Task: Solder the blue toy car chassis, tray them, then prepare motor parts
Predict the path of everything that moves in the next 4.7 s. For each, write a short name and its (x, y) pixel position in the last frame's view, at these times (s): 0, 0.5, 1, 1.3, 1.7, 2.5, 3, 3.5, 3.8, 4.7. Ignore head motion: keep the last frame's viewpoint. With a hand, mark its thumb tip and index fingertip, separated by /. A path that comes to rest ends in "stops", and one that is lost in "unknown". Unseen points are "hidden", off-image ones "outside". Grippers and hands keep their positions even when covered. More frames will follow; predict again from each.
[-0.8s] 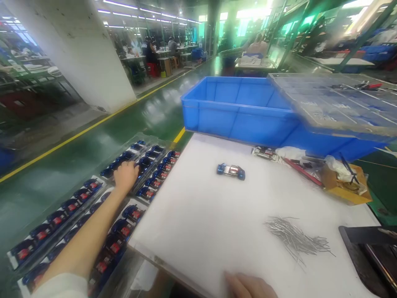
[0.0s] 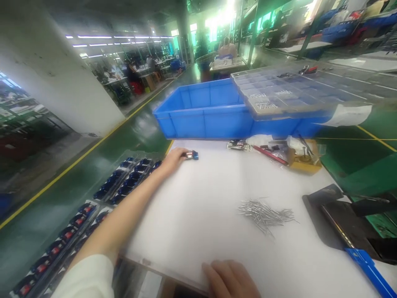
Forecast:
blue toy car chassis: (189, 155) (181, 154) stops
left hand: (184, 157)/(189, 153) (176, 152)/(180, 145) (178, 176)/(180, 165) (177, 178)/(184, 172) (177, 179)/(185, 174) (181, 186)/(191, 181) unknown

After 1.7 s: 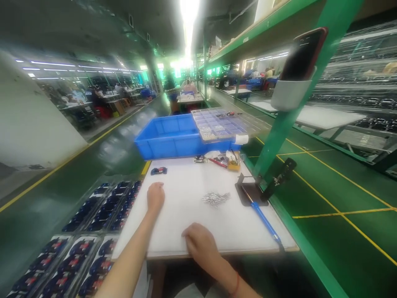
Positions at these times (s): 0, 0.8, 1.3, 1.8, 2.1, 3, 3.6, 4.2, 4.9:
right hand: (193, 236)/(184, 238) (164, 127)/(164, 131) (168, 140)/(169, 140) (177, 141)/(178, 142) (177, 140)/(179, 141) (167, 146)/(171, 150) (161, 145)/(163, 150) (159, 142)/(160, 150) (155, 138)/(158, 146)

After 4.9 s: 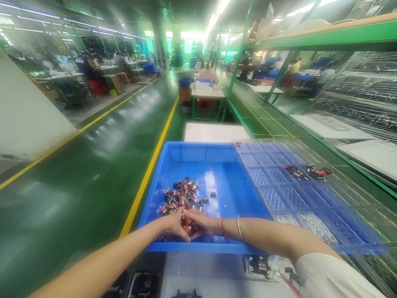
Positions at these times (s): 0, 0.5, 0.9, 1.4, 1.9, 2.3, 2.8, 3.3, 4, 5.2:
handful of red and black motor parts: (189, 223) (190, 217) (193, 209) (216, 243) outside outside outside outside outside outside
left hand: (186, 244)/(182, 209) (191, 237)/(187, 207) (196, 235)/(190, 199) outside/(213, 225) outside outside outside outside outside unknown
right hand: (180, 211)/(180, 215) (181, 206)/(181, 212) (185, 198)/(184, 204) (211, 233)/(205, 233) outside outside outside outside outside (172, 188)/(175, 183)

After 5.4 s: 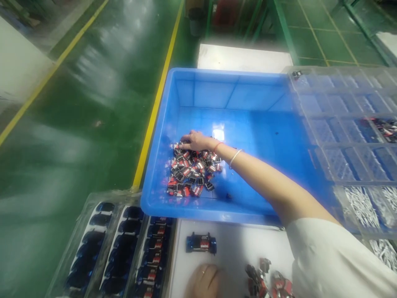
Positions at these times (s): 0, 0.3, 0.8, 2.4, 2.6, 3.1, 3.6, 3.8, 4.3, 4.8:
left hand: (211, 277)/(221, 273) (214, 279)/(224, 274) (213, 283)/(224, 275) (214, 283)/(222, 284) stops
right hand: (178, 148)/(180, 142) (186, 158)/(185, 152) (204, 181)/(197, 179) (190, 171)/(191, 168) (194, 173)/(195, 171) (197, 178)/(201, 176) (196, 176)/(194, 176) (194, 174)/(192, 173) (207, 184)/(202, 185) (202, 160)/(195, 164)

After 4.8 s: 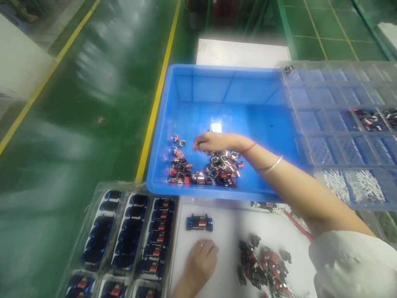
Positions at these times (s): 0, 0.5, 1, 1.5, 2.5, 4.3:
left hand: (211, 251)/(218, 253) (213, 249)/(218, 250) (214, 248)/(221, 248) (221, 258)/(230, 260) (217, 145)/(215, 135) (216, 152)/(210, 146)
right hand: (200, 149)/(194, 153) (255, 254)/(247, 255) (308, 262)/(295, 252) (317, 277)/(298, 261) (229, 146)/(227, 141) (253, 163)/(246, 166)

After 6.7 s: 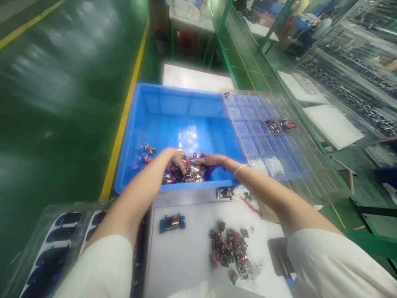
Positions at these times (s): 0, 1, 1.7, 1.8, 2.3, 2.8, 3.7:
handful of red and black motor parts: (192, 167) (190, 157) (207, 150) (212, 155) (237, 209) (237, 222) (229, 219)
left hand: (187, 175)/(187, 157) (191, 164)/(194, 150) (208, 170)/(213, 144) (212, 177)/(216, 147) (231, 230)/(234, 191) (232, 241)/(232, 211) (229, 240)/(230, 213)
right hand: (191, 161)/(197, 162) (184, 150)/(187, 149) (202, 147)/(205, 136) (207, 155)/(210, 140) (233, 219)/(233, 191) (232, 225)/(231, 210) (228, 225)/(225, 206)

